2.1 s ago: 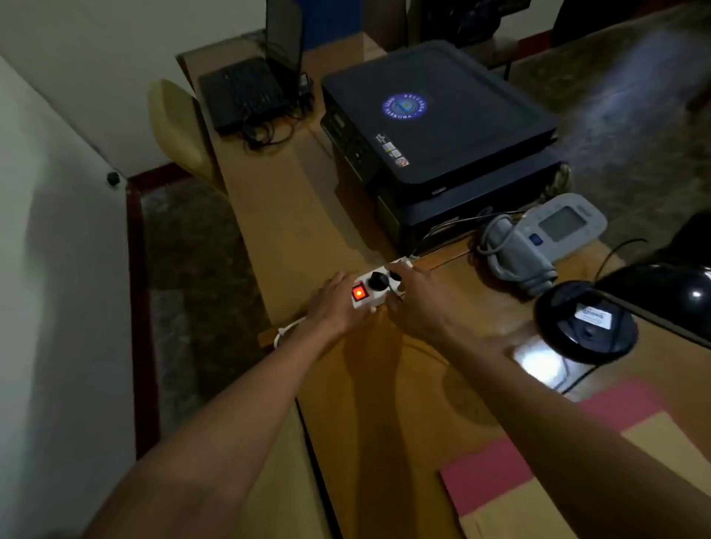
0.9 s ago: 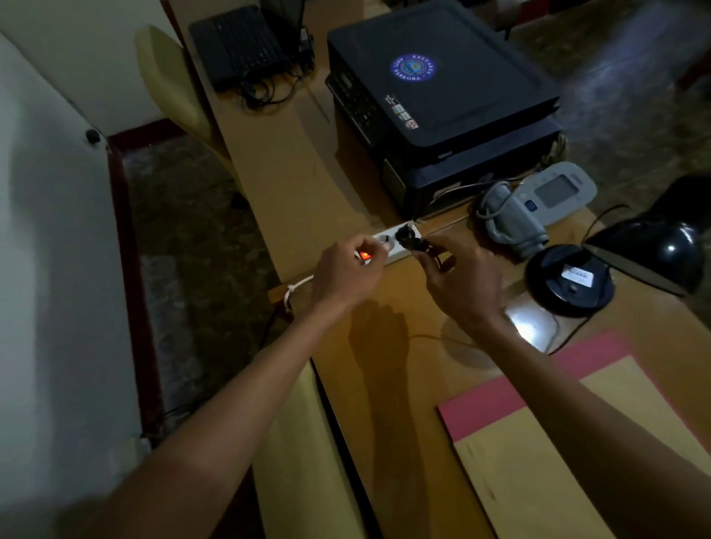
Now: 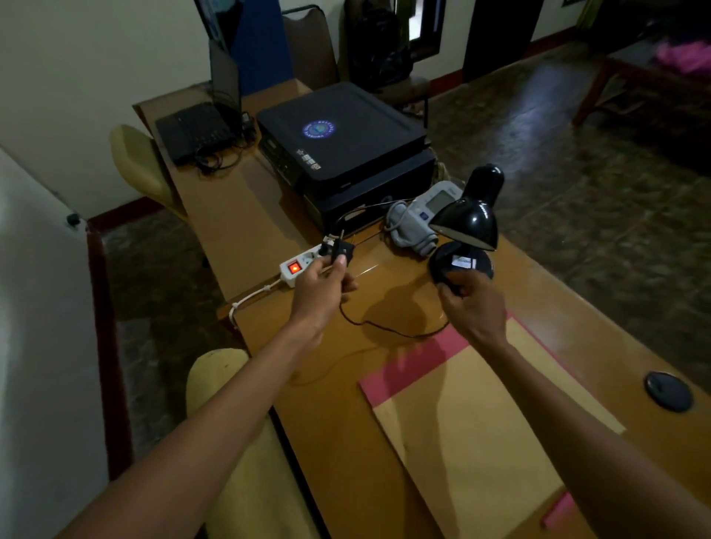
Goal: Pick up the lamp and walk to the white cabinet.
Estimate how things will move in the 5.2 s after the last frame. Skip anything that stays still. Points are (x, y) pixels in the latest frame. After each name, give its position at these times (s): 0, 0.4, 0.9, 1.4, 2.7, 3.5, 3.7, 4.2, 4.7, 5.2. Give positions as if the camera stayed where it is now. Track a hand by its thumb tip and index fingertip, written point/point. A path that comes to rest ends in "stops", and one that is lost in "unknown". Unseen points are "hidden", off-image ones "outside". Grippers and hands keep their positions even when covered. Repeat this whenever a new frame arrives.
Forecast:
black desk lamp: (468, 230) (468, 230) (467, 233) (460, 233) (248, 261) outside hidden hidden hidden hidden
black two-pin plug with cord: (342, 251) (367, 236) (357, 243) (369, 250) (11, 375) outside hidden hidden hidden hidden
left hand: (340, 258)/(347, 258) (362, 239)/(367, 245) (353, 248)/(358, 247) (366, 257)/(364, 255) outside/(25, 379) outside unknown
right hand: (440, 284)/(448, 275) (457, 296)/(481, 252) (452, 297)/(466, 247) (444, 294)/(465, 245) (260, 411)/(316, 298) outside outside unknown

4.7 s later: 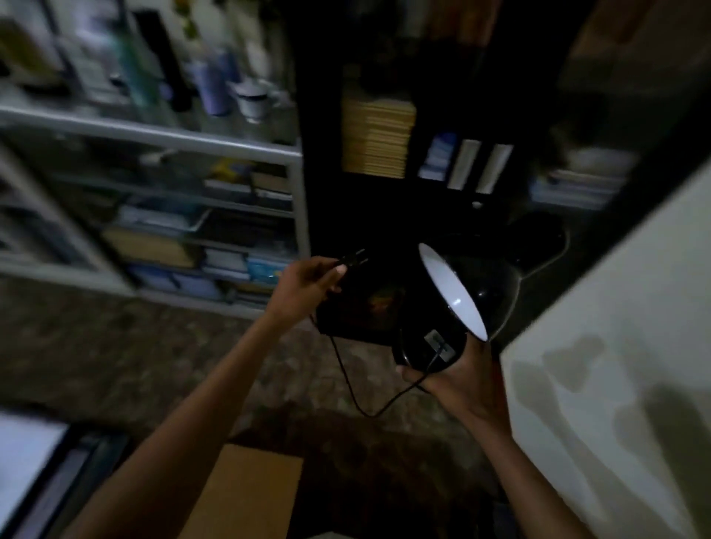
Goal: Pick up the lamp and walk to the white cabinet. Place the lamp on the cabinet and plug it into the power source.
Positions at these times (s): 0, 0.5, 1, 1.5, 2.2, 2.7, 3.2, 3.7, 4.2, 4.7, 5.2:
black desk lamp: (472, 295) (307, 204) (166, 130) (19, 89) outside outside outside outside outside outside outside
black two-pin plug with cord: (352, 262) (219, 235) (77, 185) outside outside outside outside outside outside outside outside
left hand: (338, 271)/(341, 267) (216, 240)/(216, 236) (78, 190)/(76, 187) outside outside outside outside outside outside outside outside
right hand: (395, 373)/(446, 321) (305, 294)/(323, 247) (194, 219)/(202, 178) (61, 161)/(66, 128) outside outside outside outside outside outside outside

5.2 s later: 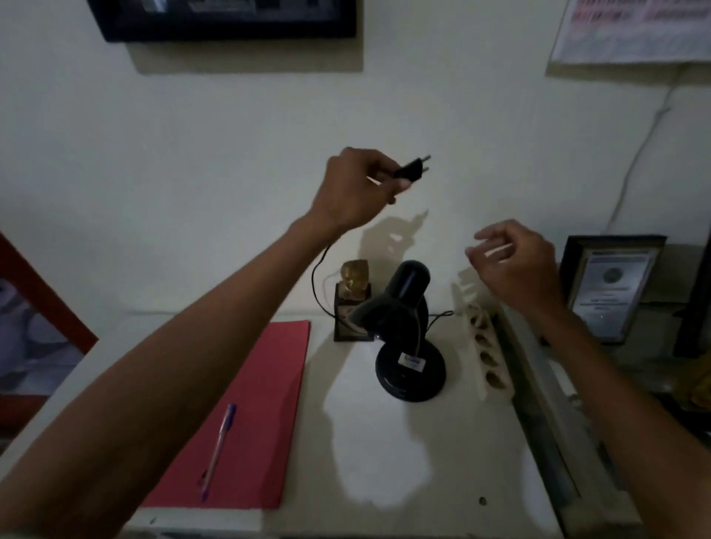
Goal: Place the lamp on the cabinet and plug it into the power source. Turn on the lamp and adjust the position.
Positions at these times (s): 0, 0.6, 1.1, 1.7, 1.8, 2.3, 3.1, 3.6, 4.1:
black two-pin plug with cord: (411, 171) (481, 193) (523, 246) (509, 335) (510, 346) (497, 375) stops
left hand: (404, 185)/(397, 178) (452, 207)/(434, 165) (380, 209)/(385, 208) (427, 250)/(431, 245) (424, 248)/(427, 243) (418, 287)/(431, 278) (495, 437)/(505, 397) (501, 393)/(477, 378) (495, 389)/(478, 380)
right hand: (469, 247)/(475, 239) (470, 200)/(475, 179) (515, 240)/(518, 255) (501, 331)/(510, 340) (508, 343)/(515, 350) (510, 376)/(518, 382) (502, 382)/(515, 379) (502, 379)/(510, 376) (492, 379)/(507, 365)

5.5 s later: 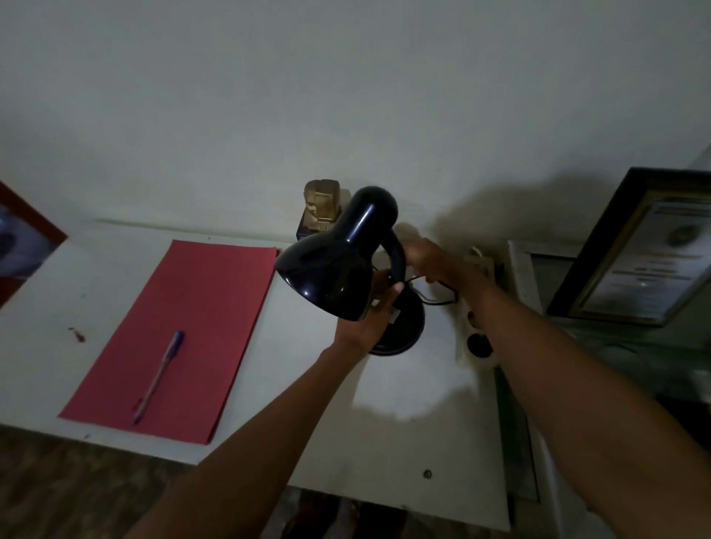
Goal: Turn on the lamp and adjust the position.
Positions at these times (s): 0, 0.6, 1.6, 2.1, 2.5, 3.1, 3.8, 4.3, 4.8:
left hand: (399, 285)/(394, 275) (399, 284)/(396, 276) (400, 355)/(370, 292) (399, 355)/(368, 295) (397, 349)/(366, 288) (347, 377)/(335, 342) (341, 382)/(329, 343) (342, 382)/(329, 343) (347, 382)/(332, 342)
right hand: (398, 250)/(401, 265) (449, 286)/(446, 278) (426, 297)/(415, 291) (424, 296)/(422, 297) (399, 327)/(397, 306) (378, 342)/(372, 311) (377, 343)/(373, 313) stops

